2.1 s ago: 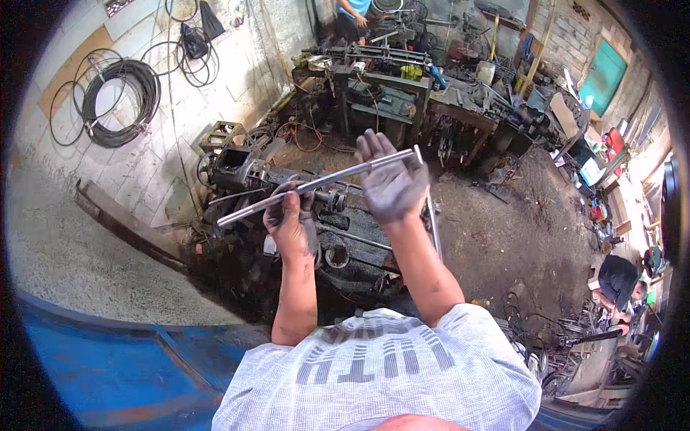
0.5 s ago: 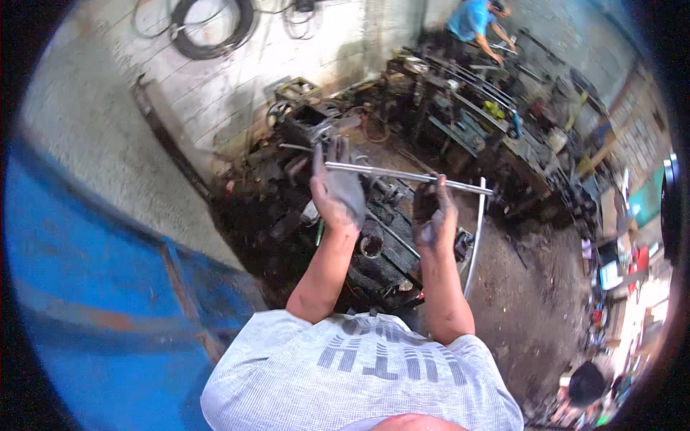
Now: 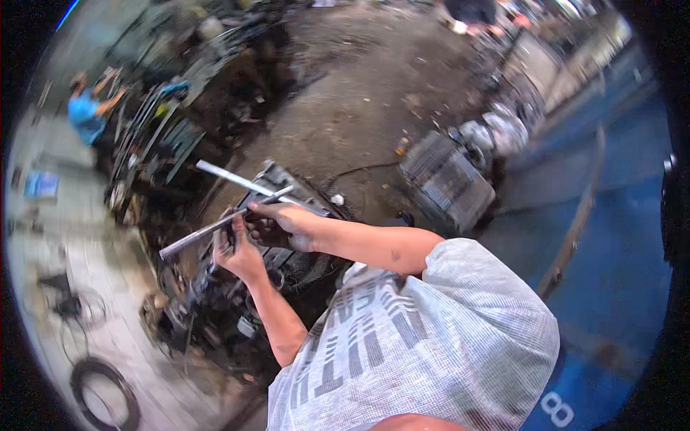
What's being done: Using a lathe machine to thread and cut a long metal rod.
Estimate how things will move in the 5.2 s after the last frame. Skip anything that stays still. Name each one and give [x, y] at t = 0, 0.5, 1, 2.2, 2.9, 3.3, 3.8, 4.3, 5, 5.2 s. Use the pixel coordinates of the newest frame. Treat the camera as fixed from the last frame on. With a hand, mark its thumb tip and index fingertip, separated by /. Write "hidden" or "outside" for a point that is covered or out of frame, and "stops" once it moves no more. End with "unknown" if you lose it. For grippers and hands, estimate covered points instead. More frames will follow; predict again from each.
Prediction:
shiny steel rod: [226, 220] [443, 138] [496, 138] [463, 180] [464, 179] [465, 180] [470, 184] stops
left hand: [237, 216]/[232, 210] [430, 149]/[426, 144] [481, 146]/[479, 145] [446, 187]/[451, 185] [450, 187]/[458, 185] [452, 186]/[460, 185] [451, 189]/[456, 190] [464, 209]/[467, 206] stops
right hand: [253, 206]/[248, 215] [427, 161]/[427, 154] [480, 155]/[482, 150] [455, 193]/[457, 195] [458, 189]/[461, 191] [460, 188]/[461, 188] [470, 202]/[471, 201] [472, 221]/[476, 223] stops

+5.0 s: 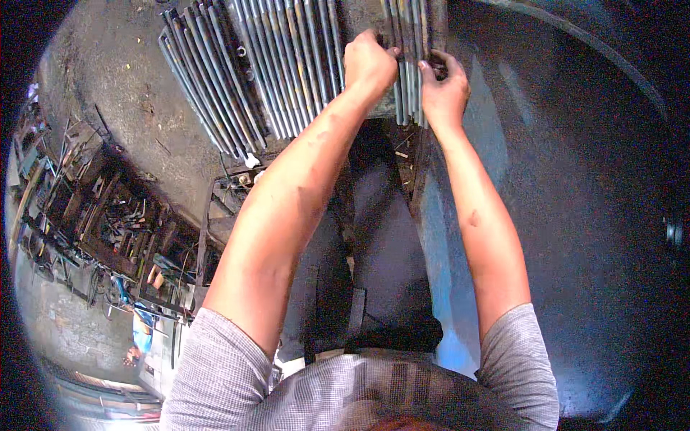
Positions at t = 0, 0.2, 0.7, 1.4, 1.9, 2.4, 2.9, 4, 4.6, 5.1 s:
dull steel rod: [394, 52] [390, 55] [385, 71] [217, 430] hidden outside outside outside outside outside
left hand: [399, 48]/[378, 39] [392, 53]/[376, 45] [395, 56]/[383, 43] [301, 150]/[302, 99] unknown
right hand: [423, 64]/[434, 54] [423, 64]/[434, 54] [437, 71]/[444, 63] [441, 221]/[437, 172] unknown

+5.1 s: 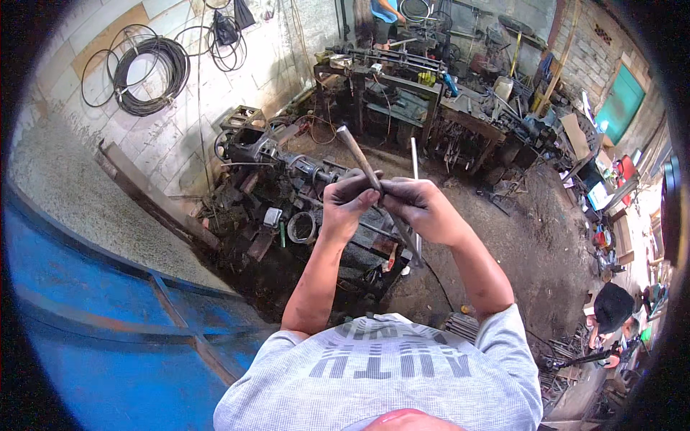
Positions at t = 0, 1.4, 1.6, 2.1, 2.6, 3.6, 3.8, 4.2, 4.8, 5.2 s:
dull steel rod: [379, 192] [398, 184] [395, 187] [390, 192] [388, 197] [386, 186] [392, 186] [447, 218] [441, 242] [433, 241]
left hand: [378, 194]/[376, 173] [274, 203]/[318, 161] [264, 205]/[313, 167] [259, 210]/[305, 168] [318, 212]/[315, 173] [352, 185]/[352, 175] [361, 183]/[362, 176] [416, 225]/[416, 225] [414, 237]/[399, 240] [413, 238]/[402, 241]
right hand: [387, 206]/[376, 190] [417, 186]/[409, 176] [416, 186]/[407, 179] [412, 191]/[404, 184] [412, 199]/[405, 189] [511, 207]/[467, 166] [448, 204]/[432, 181] [472, 236]/[467, 229] [447, 247]/[443, 246] [440, 244]/[437, 244]

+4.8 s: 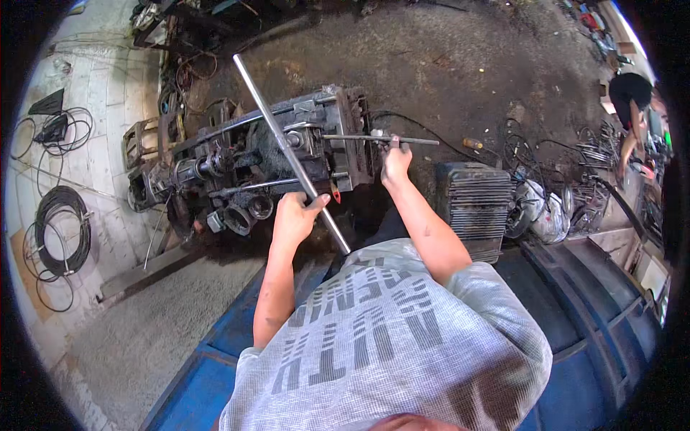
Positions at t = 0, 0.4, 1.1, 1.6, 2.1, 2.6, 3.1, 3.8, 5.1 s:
dull steel rod: [381, 138] [371, 136] [315, 141] [316, 137] [313, 138] [315, 144] [314, 138] [307, 141] [307, 141]
long steel T-handle wrench: [289, 153] [287, 154] [288, 152] [290, 146] [295, 135] [285, 149] [276, 140] [281, 134] [280, 141]
left hand: [326, 199]/[311, 213] [325, 200]/[317, 206] [328, 195]/[311, 195] [345, 224]/[326, 213] [236, 196]/[220, 191] [396, 198]/[391, 168] [333, 218]/[315, 205] [313, 213]/[298, 214] [264, 206]/[256, 202]
right hand: [395, 135]/[389, 134] [383, 133]/[381, 131] [327, 135]/[325, 139] [330, 134]/[328, 136] [332, 133]/[335, 135] [334, 139]/[334, 138] [336, 137]/[335, 137] [267, 60]/[268, 49] [304, 61]/[323, 55]

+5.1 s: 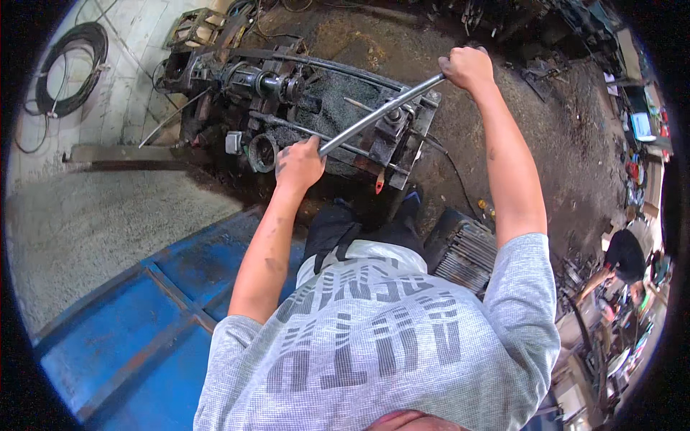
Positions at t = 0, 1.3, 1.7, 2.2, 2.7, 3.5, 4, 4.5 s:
long steel T-handle wrench: [386, 109] [391, 107] [394, 106] [387, 103] [389, 100] [381, 108] [359, 114] [337, 101]
left hand: [321, 155]/[314, 147] [316, 103]/[312, 88] [314, 100]/[311, 94] [308, 90]/[308, 86] [312, 80]/[309, 81] [315, 118]/[307, 93] [249, 154]/[243, 149] [172, 125]/[165, 122]
right hand: [444, 61]/[458, 67] [477, 113]/[489, 126] [483, 117]/[494, 130] [467, 108]/[486, 125] [472, 108]/[487, 123] [360, 102]/[371, 100] [281, 113]/[291, 97] [195, 109]/[199, 119]

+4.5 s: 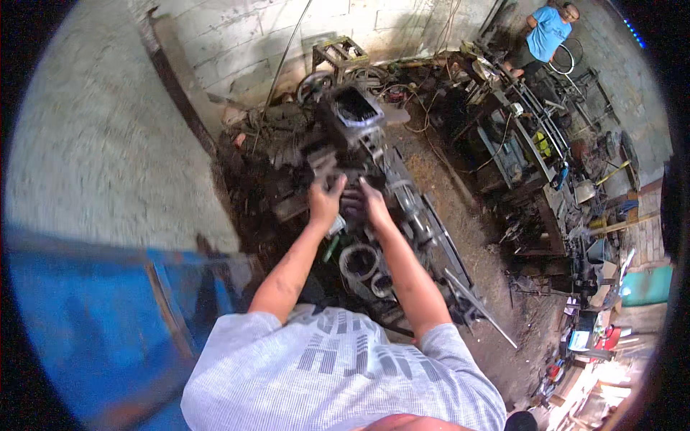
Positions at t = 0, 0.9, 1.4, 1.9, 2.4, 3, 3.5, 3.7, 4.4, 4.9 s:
thin metal pry rod: [350, 178] [360, 140] [347, 126] [330, 108] [346, 115] [359, 101] [365, 66] [369, 95] [354, 197] [349, 198]
spoked metal pulley wheel: [316, 87] [316, 87] [326, 82] [330, 87] [325, 88] [327, 92] [331, 93] [328, 93] [320, 83] [319, 83]
left hand: [343, 177]/[335, 163] [307, 146]/[312, 135] [334, 79]/[338, 74] [336, 88]/[342, 81] [333, 88]/[336, 82] [335, 91]/[337, 88] [335, 97]/[341, 89] [335, 94]/[339, 87] [328, 83]/[325, 83] [340, 180]/[344, 180]
right hand: [360, 180]/[347, 186] [360, 152]/[357, 150] [346, 144]/[356, 141] [322, 132]/[334, 127] [340, 139]/[355, 135] [366, 136]/[367, 135] [360, 90]/[362, 93] [391, 119]/[394, 122] [349, 224]/[348, 225] [344, 221]/[344, 221]

